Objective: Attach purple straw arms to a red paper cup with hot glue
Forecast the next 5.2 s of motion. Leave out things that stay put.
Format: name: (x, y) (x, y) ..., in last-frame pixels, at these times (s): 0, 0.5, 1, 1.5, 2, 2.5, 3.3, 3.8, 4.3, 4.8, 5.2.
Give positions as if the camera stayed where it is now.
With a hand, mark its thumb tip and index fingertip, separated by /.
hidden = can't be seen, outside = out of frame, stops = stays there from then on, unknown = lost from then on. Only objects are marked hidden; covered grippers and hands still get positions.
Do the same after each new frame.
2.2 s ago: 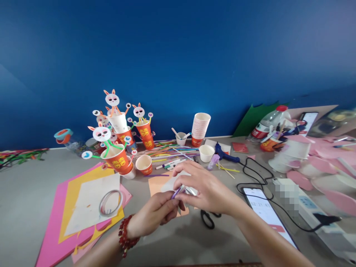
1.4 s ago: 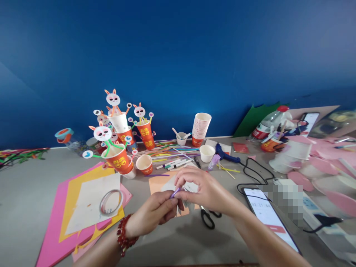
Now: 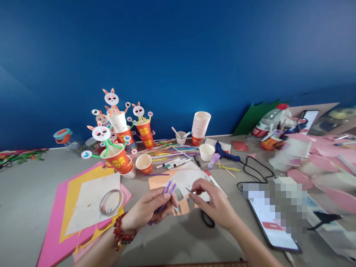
purple straw bundle: (166, 196) (165, 196) (166, 188) (164, 185) (169, 193) (169, 197) (161, 202) (162, 197) (164, 197) (163, 197) (174, 192)
clear tape roll: (179, 194) (177, 194) (175, 193) (174, 192) (183, 202) (184, 202) (180, 193) (174, 191) (176, 192) (176, 189) (181, 184)
black-handled scissors: (204, 211) (204, 204) (211, 191) (204, 188) (191, 183) (189, 187) (194, 185) (202, 191) (202, 193) (204, 184) (200, 181)
left hand: (170, 192)/(175, 204) (170, 193)/(174, 206) (168, 190)/(170, 203) (166, 188)/(168, 201) (170, 195)/(174, 210) (172, 201)/(176, 217) (168, 189)/(175, 202) (172, 185)/(176, 192) (174, 188)/(178, 196) (172, 188)/(178, 197) (177, 194)/(186, 196)
right hand: (193, 195)/(195, 196) (218, 213)/(216, 210) (225, 202)/(222, 193) (216, 193)/(212, 184) (182, 199)/(185, 185) (186, 195)/(191, 188) (193, 192)/(195, 185) (218, 199)/(218, 194) (211, 195)/(215, 194) (212, 188)/(215, 187) (187, 191)/(192, 183)

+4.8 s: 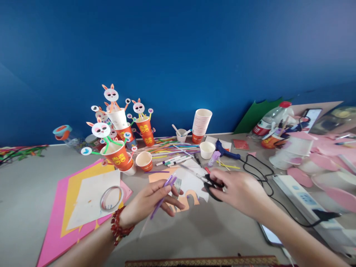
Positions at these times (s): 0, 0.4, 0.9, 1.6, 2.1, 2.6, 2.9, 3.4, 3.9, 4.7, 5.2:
purple straw bundle: (163, 194) (174, 190) (173, 191) (176, 205) (178, 205) (180, 206) (179, 207) (182, 207) (183, 207) (181, 204) (181, 204)
black-handled scissors: (205, 181) (201, 179) (196, 183) (197, 178) (196, 179) (196, 180) (197, 182) (199, 180) (200, 179) stops
left hand: (172, 185)/(178, 194) (177, 191)/(186, 193) (177, 193)/(188, 194) (172, 205)/(180, 199) (173, 206)/(180, 197) (174, 207)/(181, 198) (175, 208)/(181, 199) (176, 206)/(183, 197) stops
right hand: (211, 185)/(215, 184) (187, 188)/(192, 180) (185, 186)/(193, 181) (182, 187)/(189, 180) (182, 187)/(186, 178) (180, 187)/(184, 177) (182, 191)/(185, 178) (182, 190)/(187, 179) (185, 188)/(188, 179) (186, 188)/(190, 179) (186, 185)/(189, 179)

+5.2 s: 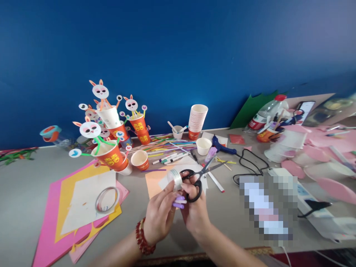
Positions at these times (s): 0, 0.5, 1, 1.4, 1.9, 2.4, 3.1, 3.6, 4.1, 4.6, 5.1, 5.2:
purple straw bundle: (178, 202) (180, 203) (179, 199) (180, 200) (168, 190) (171, 198) (172, 193) (162, 199) stops
clear tape roll: (175, 179) (177, 178) (174, 176) (173, 175) (176, 179) (180, 190) (183, 190) (226, 174) (220, 171) stops
black-handled scissors: (199, 176) (200, 176) (198, 175) (198, 174) (202, 173) (191, 177) (197, 179) (220, 171) (196, 189) (195, 187) (176, 191) (176, 191)
left hand: (173, 204)/(180, 194) (173, 203)/(182, 195) (174, 201)/(181, 192) (174, 201)/(180, 192) (171, 191)/(180, 199) (174, 198)/(179, 208) (175, 195)/(180, 206) (168, 186)/(175, 194) (168, 186)/(176, 194) (167, 186)/(175, 194) (172, 186)/(177, 193) (171, 186)/(176, 193)
right hand: (182, 184)/(186, 177) (183, 183)/(186, 178) (181, 186)/(186, 179) (181, 183)/(187, 180) (187, 181)/(190, 168) (183, 196)/(181, 184) (190, 196)/(187, 186) (225, 177)/(225, 170) (208, 194)/(205, 187) (203, 194)/(203, 192) (181, 201)/(181, 199) (181, 203)/(181, 205)

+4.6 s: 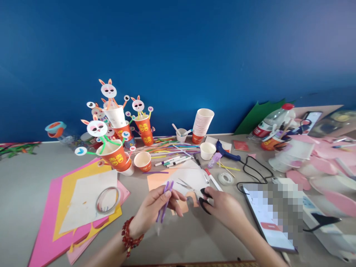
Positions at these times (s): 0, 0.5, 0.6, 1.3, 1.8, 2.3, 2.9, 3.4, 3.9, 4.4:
purple straw bundle: (165, 202) (167, 201) (167, 201) (168, 206) (170, 210) (174, 212) (175, 212) (175, 217) (174, 219) (174, 212)
black-handled scissors: (197, 193) (178, 196) (179, 196) (189, 198) (198, 193) (200, 199) stops
left hand: (172, 191)/(180, 199) (176, 191)/(181, 198) (175, 190)/(180, 198) (176, 192)/(184, 196) (177, 197)/(188, 209) (183, 204)/(190, 213) (183, 205)/(189, 217) (184, 206)/(192, 222) (186, 206)/(195, 226) (184, 200)/(191, 208)
right hand: (206, 200)/(206, 198) (184, 206)/(183, 204) (183, 209)/(183, 210) (189, 213)/(195, 204) (204, 194)/(201, 198) (186, 199)/(186, 199) (185, 201)/(186, 202) (182, 200)/(183, 203) (180, 196)/(181, 201) (182, 187)/(185, 197)

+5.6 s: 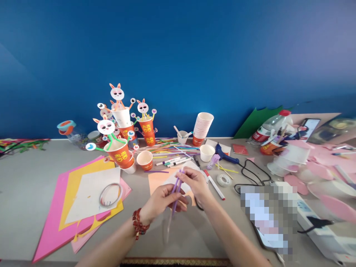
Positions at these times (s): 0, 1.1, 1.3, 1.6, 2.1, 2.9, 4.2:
purple straw bundle: (175, 194) (184, 181) (185, 179) (186, 180) (185, 182) (190, 183) (218, 194)
red paper cup: (145, 160) (145, 160) (145, 160) (145, 160) (145, 160) (166, 178) (176, 197)
left hand: (182, 192)/(183, 194) (183, 198)/(184, 200) (181, 204)/(182, 209) (182, 208)/(181, 213) (175, 195)/(176, 194) (160, 184)/(167, 181) (176, 212)/(175, 178)
right hand: (177, 173)/(181, 181) (183, 171)/(184, 175) (185, 170)/(185, 173) (183, 173)/(184, 176) (183, 175)/(183, 179) (189, 180)/(188, 183) (206, 193)/(199, 190)

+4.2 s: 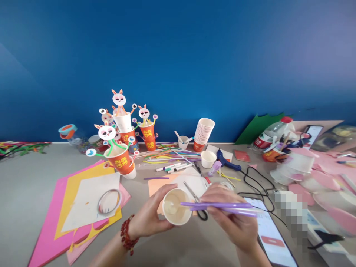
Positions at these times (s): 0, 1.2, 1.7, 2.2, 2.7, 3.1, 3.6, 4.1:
purple straw bundle: (221, 208) (195, 206) (193, 207) (195, 204) (196, 208) (174, 197) (177, 200) (177, 203)
red paper cup: (177, 207) (176, 206) (175, 205) (177, 207) (178, 203) (174, 194) (173, 196) (174, 199)
left hand: (177, 223)/(176, 186) (179, 230)/(175, 185) (180, 230)/(173, 184) (182, 232)/(176, 186) (181, 223)/(175, 184) (182, 209)/(177, 180) (181, 210)/(177, 180) (184, 216)/(179, 182)
right hand: (208, 205)/(201, 202) (188, 205)/(181, 200) (185, 206)/(181, 202) (186, 203)/(182, 201) (190, 207)/(194, 182) (179, 199)/(176, 198) (181, 197)/(183, 208) (179, 203)/(182, 211)

